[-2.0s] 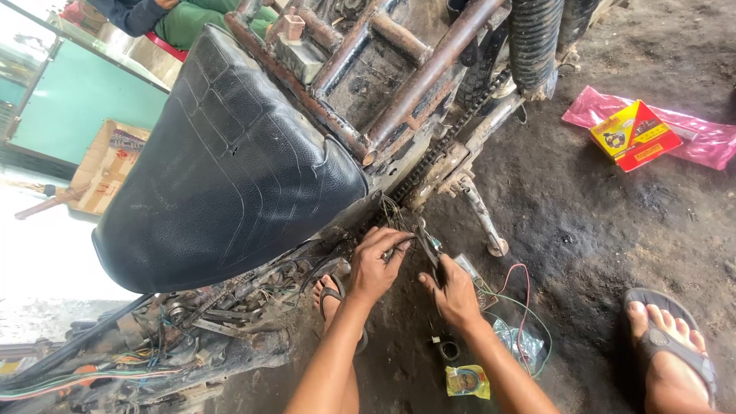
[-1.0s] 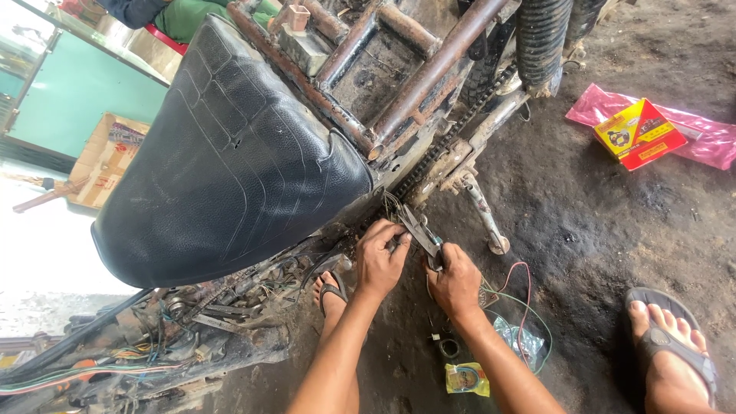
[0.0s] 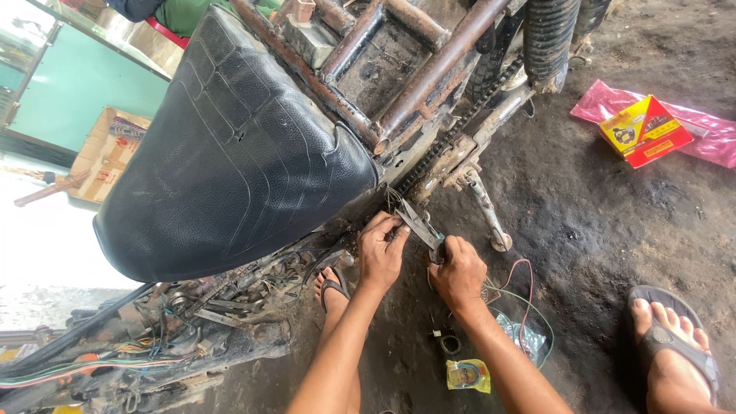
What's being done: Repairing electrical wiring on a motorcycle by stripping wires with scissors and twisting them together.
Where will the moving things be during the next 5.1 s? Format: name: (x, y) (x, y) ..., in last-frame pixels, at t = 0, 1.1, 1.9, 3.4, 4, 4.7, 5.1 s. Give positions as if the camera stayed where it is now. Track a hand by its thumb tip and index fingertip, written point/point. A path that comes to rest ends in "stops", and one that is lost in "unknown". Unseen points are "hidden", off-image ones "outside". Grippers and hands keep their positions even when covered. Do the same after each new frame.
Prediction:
large metal scissors: (432, 240) (434, 240) (439, 243) (437, 254) (485, 260) (442, 267) (442, 263)
motorcycle's loose wire bundle: (394, 206) (395, 205) (387, 218) (396, 226) (389, 230) stops
left hand: (406, 226)/(406, 229) (408, 224)/(409, 228) (405, 233)/(407, 233) (396, 245)/(399, 241) (418, 251)/(421, 254) (413, 255)/(415, 253) (410, 259)/(414, 255)
right hand: (436, 259)/(447, 252) (436, 258)/(447, 257) (431, 256)/(448, 262) (411, 263)/(424, 269) (428, 253)/(448, 259) (426, 276)/(438, 275) (423, 273)/(450, 275)

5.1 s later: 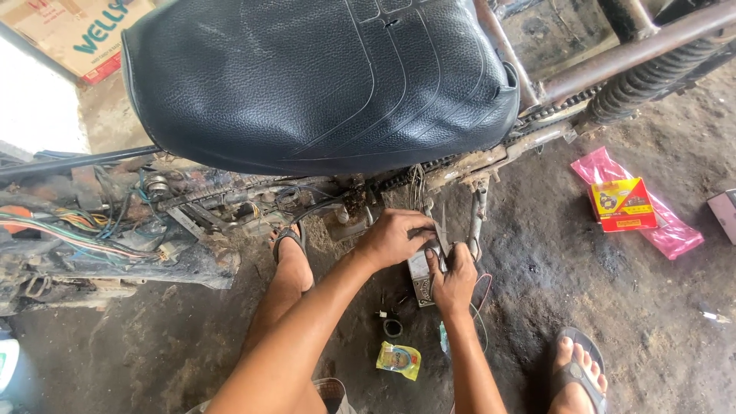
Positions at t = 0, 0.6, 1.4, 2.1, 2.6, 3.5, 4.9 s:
large metal scissors: (445, 248) (450, 246) (451, 239) (462, 225) (495, 246) (459, 247) (484, 236)
left hand: (428, 234)/(435, 232) (432, 230)/(436, 230) (438, 222)/(437, 223) (428, 234)/(439, 213) (454, 220)/(467, 218) (447, 226)/(453, 224) (437, 224)/(442, 223)
right hand: (425, 252)/(446, 261) (438, 248)/(452, 263) (438, 243)/(453, 260) (429, 235)/(436, 235) (450, 235)/(465, 240) (439, 250)/(454, 258) (471, 238)/(473, 257)

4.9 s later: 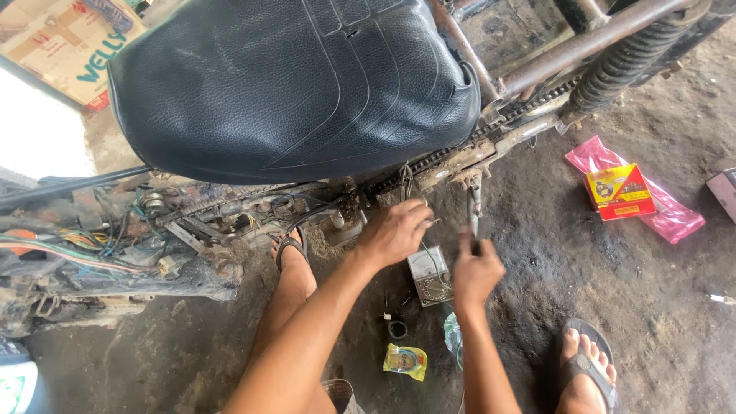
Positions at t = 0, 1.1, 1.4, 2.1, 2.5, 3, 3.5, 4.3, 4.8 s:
large metal scissors: (474, 230) (473, 232) (487, 239) (477, 240) (474, 236) (474, 237) (433, 243) (476, 239) (504, 261)
left hand: (424, 222)/(430, 221) (409, 240)/(405, 226) (400, 243)/(400, 223) (426, 217)/(430, 213) (426, 222)/(427, 217) (428, 218)/(430, 218) (423, 220)/(424, 219) (424, 218)/(426, 215) (436, 239)/(443, 238)
right hand: (461, 233)/(465, 252) (421, 242)/(432, 242) (431, 240)/(441, 243) (428, 245)/(454, 254) (422, 244)/(448, 255) (428, 241)/(450, 257) (435, 252)/(448, 252) (482, 224)/(490, 236) (504, 258)/(522, 273)

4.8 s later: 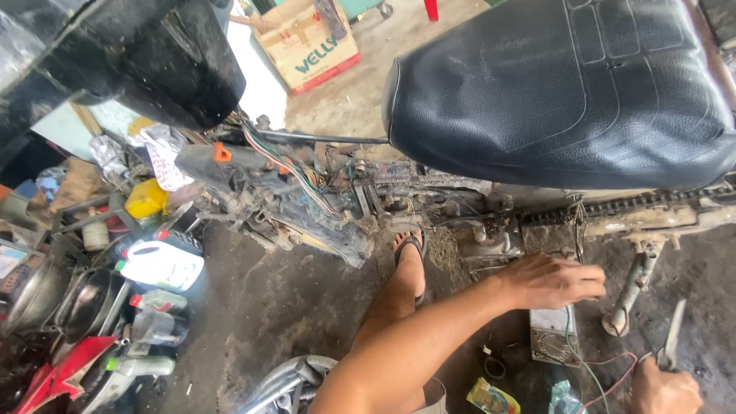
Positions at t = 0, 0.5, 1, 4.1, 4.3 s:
large metal scissors: (668, 351) (661, 362) (667, 391) stops
small yellow plastic packet: (493, 398) (493, 398) (493, 398) hidden (500, 350)
motorcycle's loose wire bundle: (578, 230) (565, 226) (591, 242) (567, 244) (567, 244)
left hand: (591, 290)/(599, 292) (591, 296)/(589, 295) (601, 304)/(595, 297) (385, 266)/(376, 268) (470, 353)/(464, 349)
right hand: (651, 356)/(673, 385) (658, 358)/(674, 376) (534, 396)/(535, 399) outside (503, 363)/(509, 345)

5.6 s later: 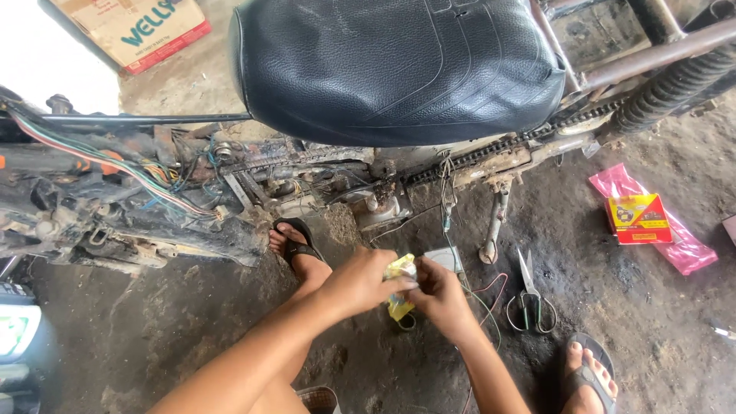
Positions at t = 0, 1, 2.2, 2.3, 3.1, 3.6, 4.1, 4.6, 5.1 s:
small yellow plastic packet: (400, 285) (386, 285) (378, 257) (378, 263) (438, 358) stops
short coloured wires with white plug: hidden hidden (405, 271) (417, 258) (422, 261) (413, 281) (414, 272) (426, 273) (430, 277)
left hand: (410, 284)/(388, 283) (384, 293)/(368, 293) (388, 227)/(382, 230) (396, 235)/(393, 229) (433, 287)/(430, 269) (412, 251)/(397, 267) (411, 252)/(406, 242) (403, 232)/(403, 236) (423, 252)/(419, 246)
right hand: (408, 295)/(404, 274) (393, 292)/(395, 267) (415, 286)/(411, 286) (420, 279)/(418, 278) (428, 264)/(424, 258) (417, 267)/(415, 272) (424, 259)/(418, 262) stops

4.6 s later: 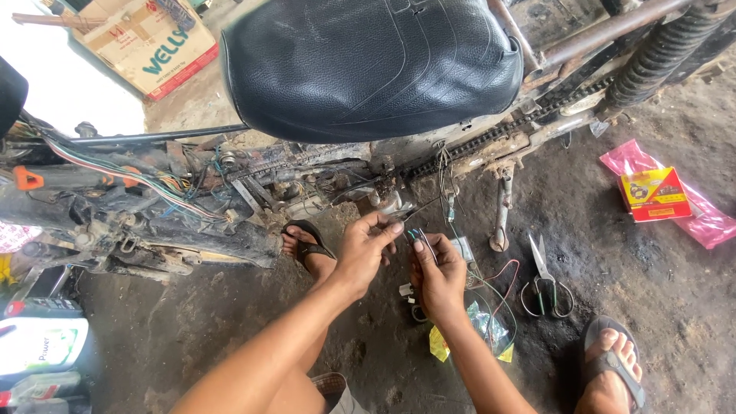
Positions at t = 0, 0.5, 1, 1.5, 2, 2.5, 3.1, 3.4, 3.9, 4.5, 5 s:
short coloured wires with white plug: (419, 259) (421, 262) (420, 264) (421, 264) (422, 260) (419, 263) (422, 258) (424, 257) (425, 254) (439, 256) (451, 254)
left hand: (394, 221)/(395, 225) (413, 238)/(410, 233) (416, 235)/(410, 236) (379, 202)/(384, 210) (424, 238)/(420, 233) (417, 243)/(414, 237) (412, 227)/(411, 226) (426, 242)/(422, 234) (425, 245)/(419, 244) (421, 217)/(419, 221) (437, 230)/(432, 231)
right hand: (420, 242)/(416, 246) (418, 246)/(415, 251) (424, 247)/(417, 254) (429, 248)/(418, 253) (438, 245)/(419, 250) (425, 250)/(412, 254) (435, 246)/(418, 250) (435, 246)/(418, 248) (427, 255)/(445, 221) (462, 233)/(450, 232) (478, 239)/(466, 236)

